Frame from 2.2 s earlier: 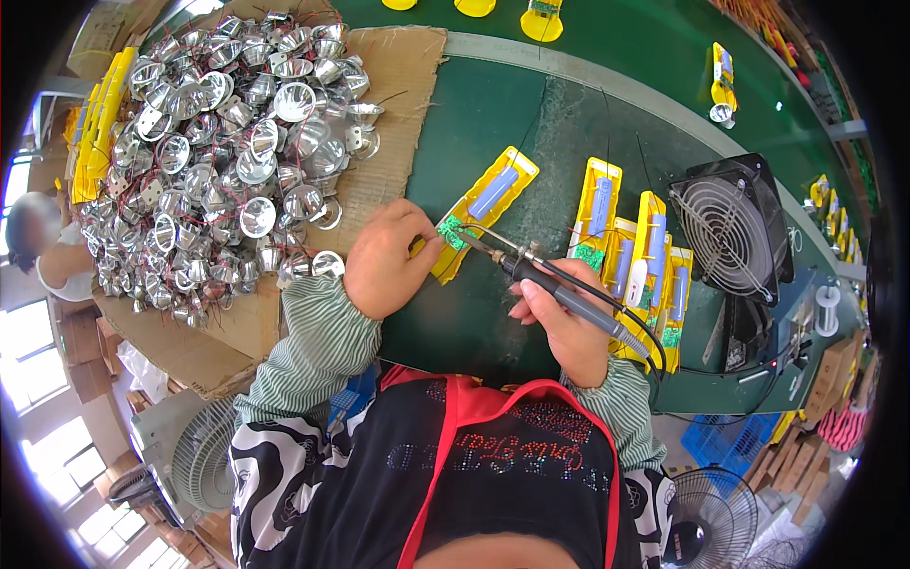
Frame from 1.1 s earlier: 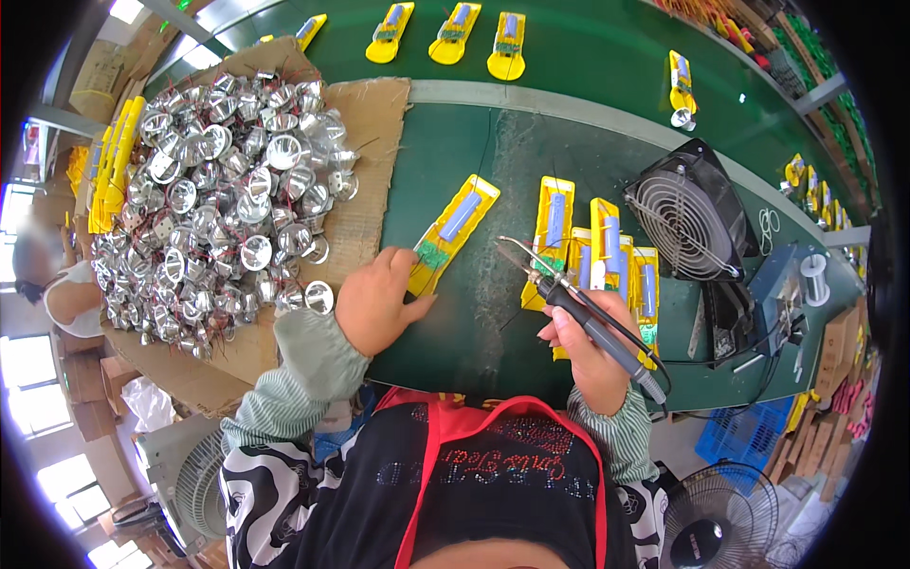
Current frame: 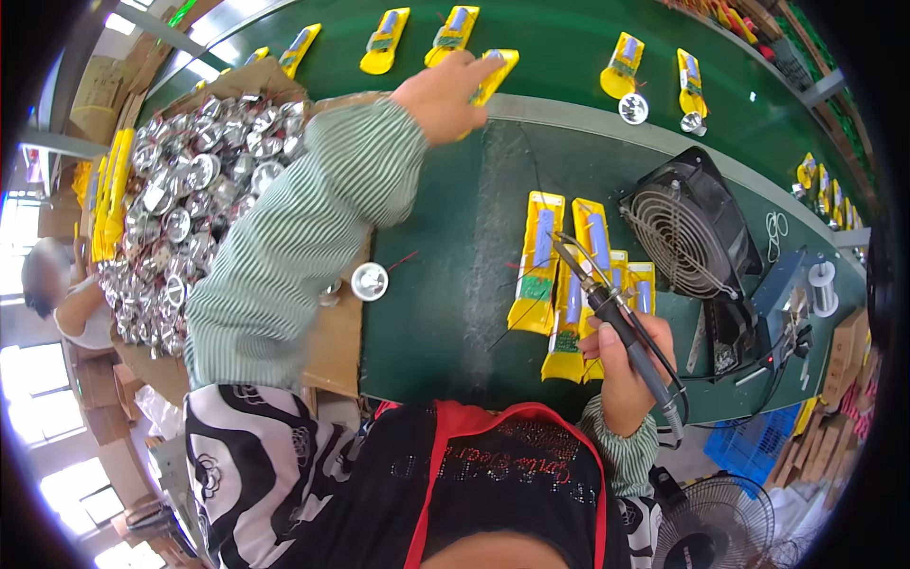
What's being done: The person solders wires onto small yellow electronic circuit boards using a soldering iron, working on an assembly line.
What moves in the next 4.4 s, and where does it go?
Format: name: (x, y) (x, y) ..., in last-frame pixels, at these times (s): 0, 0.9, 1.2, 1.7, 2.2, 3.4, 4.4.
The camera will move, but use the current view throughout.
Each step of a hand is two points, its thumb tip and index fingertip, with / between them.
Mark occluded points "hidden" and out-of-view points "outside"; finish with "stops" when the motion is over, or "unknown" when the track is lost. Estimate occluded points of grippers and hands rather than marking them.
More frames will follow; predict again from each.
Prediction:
soldering iron: (623, 331) (552, 372) (542, 365) (525, 352) (536, 355) (531, 348) (627, 339)
yellow housing with circuit board: (491, 78) (448, 281) (448, 281) (449, 281) (447, 282) (444, 285) (551, 102)
silver reflector cup with wires: (370, 280) (331, 308) (321, 316) (690, 142) stops
left hand: (476, 114)/(496, 63) (405, 260)/(403, 249) (407, 297)/(403, 292) (415, 316)/(408, 310) (415, 315)/(408, 311) (416, 309)/(409, 307) (548, 137)/(529, 110)
right hand: (604, 335)/(617, 315) (526, 370)/(535, 353) unknown

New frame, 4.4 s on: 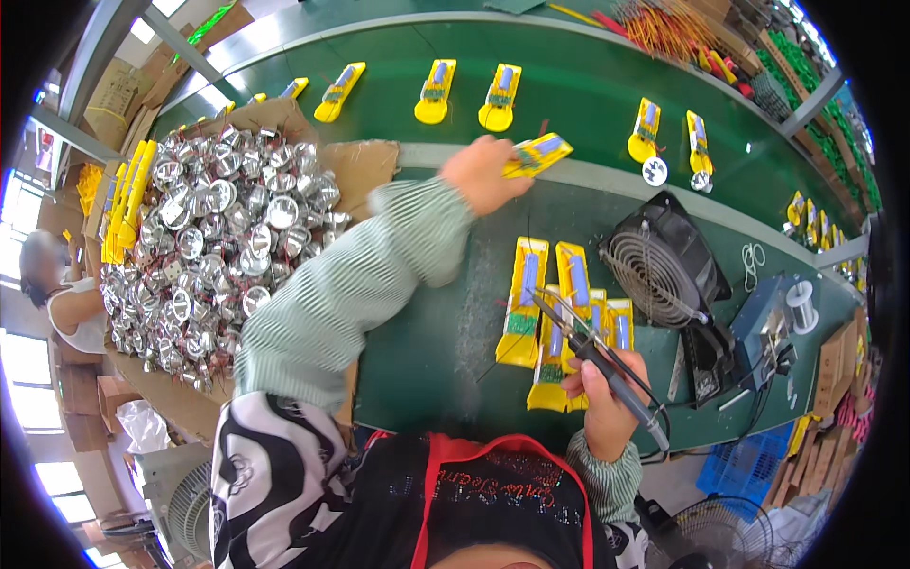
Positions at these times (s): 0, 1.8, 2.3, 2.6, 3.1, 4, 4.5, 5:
soldering iron: (604, 367) (550, 394) (526, 387) (508, 374) (506, 371) (525, 383) (525, 383) (512, 377)
yellow housing with circuit board: (535, 156) (634, 165) stops
yellow housing with circuit board: (499, 97) (499, 97) (499, 97) (455, 307) (451, 310) (438, 314) stops
left hand: (532, 188)/(516, 162) (307, 263)/(305, 265) (395, 339)/(391, 335) (408, 341)/(403, 335) (408, 343)/(402, 337) (375, 329)/(360, 329) (397, 343)/(394, 336) (413, 344)/(408, 341)
right hand: (588, 369)/(599, 353) (530, 395)/(538, 378) (498, 386)/(504, 369) (485, 375)/(490, 361) (482, 371)/(486, 359) (499, 383)/(505, 366) (500, 384)/(505, 367) (486, 376)/(491, 365)

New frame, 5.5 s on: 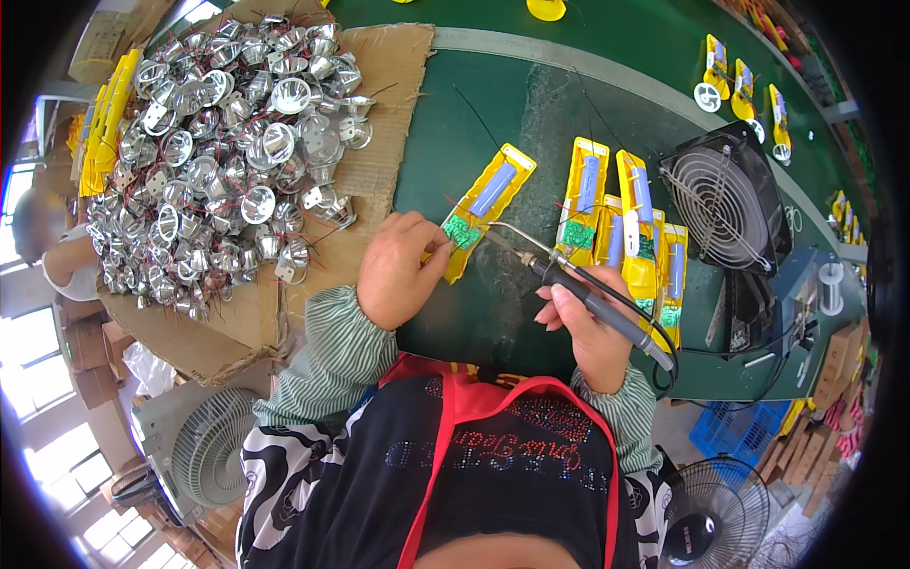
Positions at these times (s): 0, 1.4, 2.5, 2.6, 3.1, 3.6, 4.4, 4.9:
soldering iron: (587, 297) (674, 297) (627, 316) (620, 320) (608, 331) (595, 313) (558, 286) (576, 297)
yellow housing with circuit board: (479, 211) (678, 38) (709, 63) stops
yellow housing with circuit board: (545, 9) (545, 9) (469, 199) (464, 209) (464, 209) (474, 204) (469, 208) (467, 209)
silver reflector cup with wires: hidden (644, 77) (693, 87) stops
left hand: (445, 248)/(438, 245) (649, 60)/(648, 36) (438, 289)/(456, 265) (407, 239)/(413, 213) (294, 123)/(296, 113) (432, 247)/(430, 240) stops
right hand: (556, 297)/(563, 279) (662, 285)/(669, 275) (608, 316)/(615, 299) (600, 318)/(607, 302) (566, 318)/(573, 297) (558, 307)/(566, 287) (528, 285)/(532, 270) (547, 294)/(551, 279)

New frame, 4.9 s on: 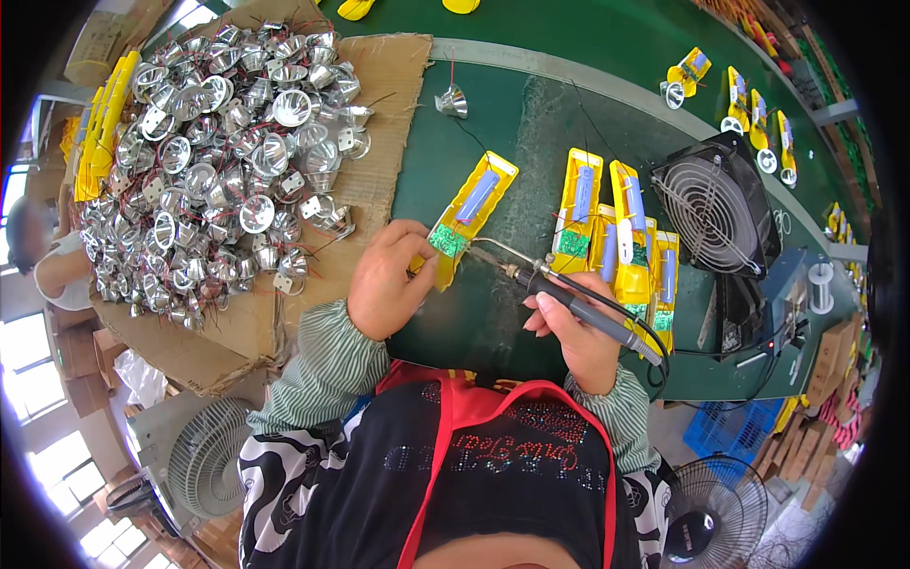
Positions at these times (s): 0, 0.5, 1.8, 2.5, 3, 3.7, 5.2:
soldering iron: (572, 303) (570, 307) (566, 293) (595, 307) (643, 299) (651, 305) (592, 321)
yellow housing with circuit board: (464, 219) (464, 218) (466, 219) (475, 219) (649, 47) (690, 59) (690, 59)
yellow housing with circuit board: (461, 4) (461, 4) (461, 4) (461, 4) (461, 4) outside (463, 205)
silver reflector cup with wires: hidden (411, 290) hidden hidden (627, 79) (689, 94) (689, 94)
silver reflector cup with wires: (451, 101) (451, 101) (451, 101) (451, 101) hidden hidden (389, 243)
left hand: (430, 264)/(426, 255) (414, 257)/(403, 255) (429, 254)/(421, 251) (446, 278)/(436, 247) (615, 68)/(606, 45) (510, 24)/(518, 8) (396, 190)/(392, 182)
right hand: (543, 300)/(547, 286) (541, 304)/(544, 291) (536, 290)/(540, 277) (573, 304)/(577, 288) (626, 294)/(633, 283) (626, 294)/(635, 281) (562, 315)/(568, 296)

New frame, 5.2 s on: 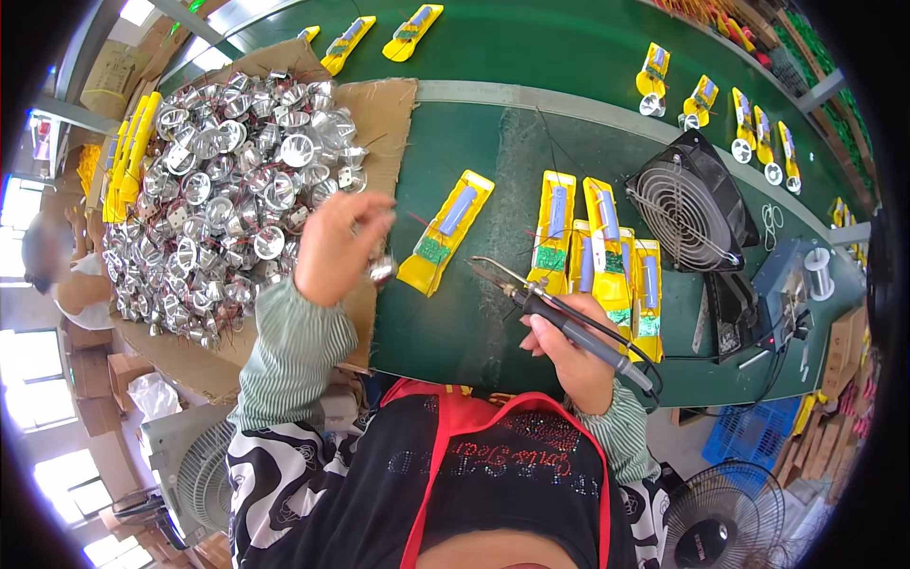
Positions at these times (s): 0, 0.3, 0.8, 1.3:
soldering iron: (569, 329) (535, 305) (522, 289) (531, 290)
silver reflector cup with wires: (381, 269) (338, 276) stops
left hand: (385, 221)/(381, 215) (408, 263)/(402, 261) stops
right hand: (538, 325)/(544, 307) (504, 305)/(508, 291) (492, 288)/(497, 279) (506, 290)/(510, 280)

